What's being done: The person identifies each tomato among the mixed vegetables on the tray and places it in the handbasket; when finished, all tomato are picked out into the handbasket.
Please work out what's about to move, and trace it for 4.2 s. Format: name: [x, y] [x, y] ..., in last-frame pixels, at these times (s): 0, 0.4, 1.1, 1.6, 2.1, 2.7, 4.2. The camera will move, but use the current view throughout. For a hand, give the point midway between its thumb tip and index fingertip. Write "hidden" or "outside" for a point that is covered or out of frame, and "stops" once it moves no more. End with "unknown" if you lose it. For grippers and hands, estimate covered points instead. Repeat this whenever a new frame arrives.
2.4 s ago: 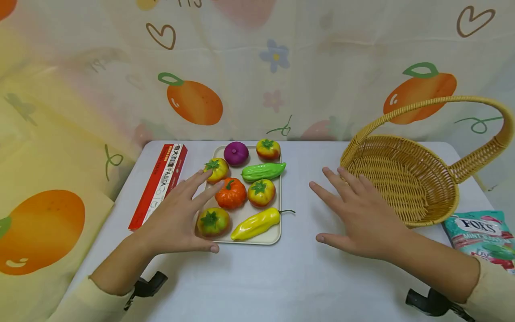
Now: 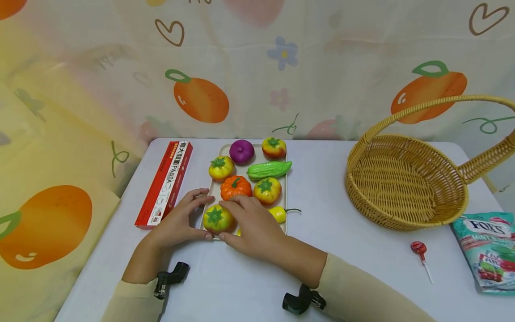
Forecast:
yellow-red tomato: [218, 219] [218, 219] [220, 218] [232, 217] [249, 220] [269, 220] [349, 208]
right hand: [215, 219] [210, 219] [215, 218] [226, 216] [243, 220] [264, 220] [342, 209]

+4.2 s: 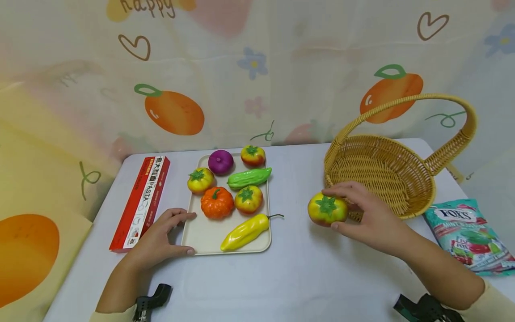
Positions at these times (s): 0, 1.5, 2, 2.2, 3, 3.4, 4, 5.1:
yellow-red tomato: [327, 208] [352, 165] [352, 163] stops
right hand: [321, 210] [345, 164] [343, 161] [342, 161] [340, 159] [340, 159] [342, 157] [352, 154]

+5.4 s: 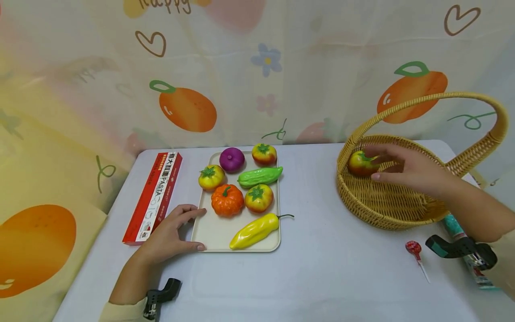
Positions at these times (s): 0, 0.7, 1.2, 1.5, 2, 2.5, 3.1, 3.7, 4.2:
right hand: [362, 165] [341, 188] [319, 194] [307, 194] [290, 193] [277, 190] [267, 190] [261, 193] [257, 194]

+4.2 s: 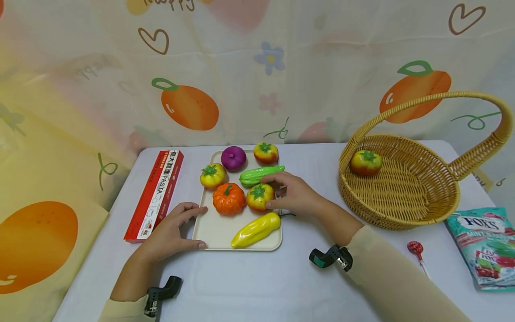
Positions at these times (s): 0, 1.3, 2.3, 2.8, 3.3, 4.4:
yellow-red tomato: [260, 197] [260, 198] [271, 196] [281, 194] [291, 193] [324, 193]
right hand: [258, 193] [259, 194] [269, 192] [279, 190] [290, 190] [324, 190]

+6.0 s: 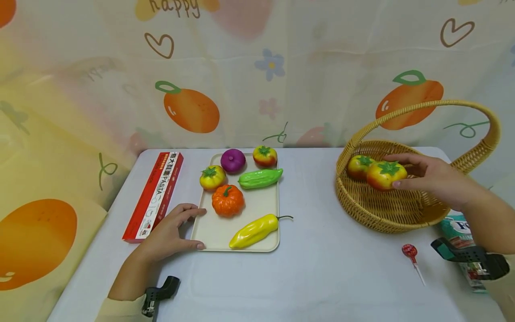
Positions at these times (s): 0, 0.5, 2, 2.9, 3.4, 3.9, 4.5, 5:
yellow-red tomato: [386, 175] [392, 167] [394, 173] stops
right hand: [381, 171] [387, 163] [386, 170] [387, 168] [392, 160] [392, 166] [377, 181] [354, 191]

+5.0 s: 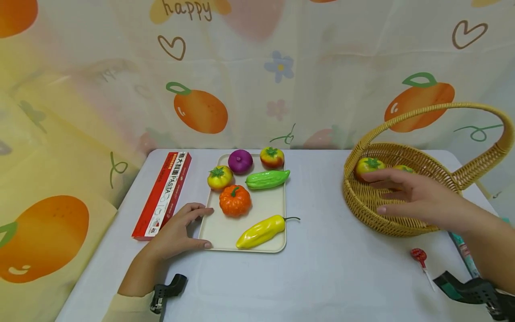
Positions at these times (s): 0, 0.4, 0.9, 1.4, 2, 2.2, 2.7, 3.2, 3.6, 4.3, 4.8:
right hand: [362, 193] [339, 193] [313, 192] [295, 186] [268, 178] [260, 175] [240, 170] [228, 163] [218, 166] [213, 173] [213, 175]

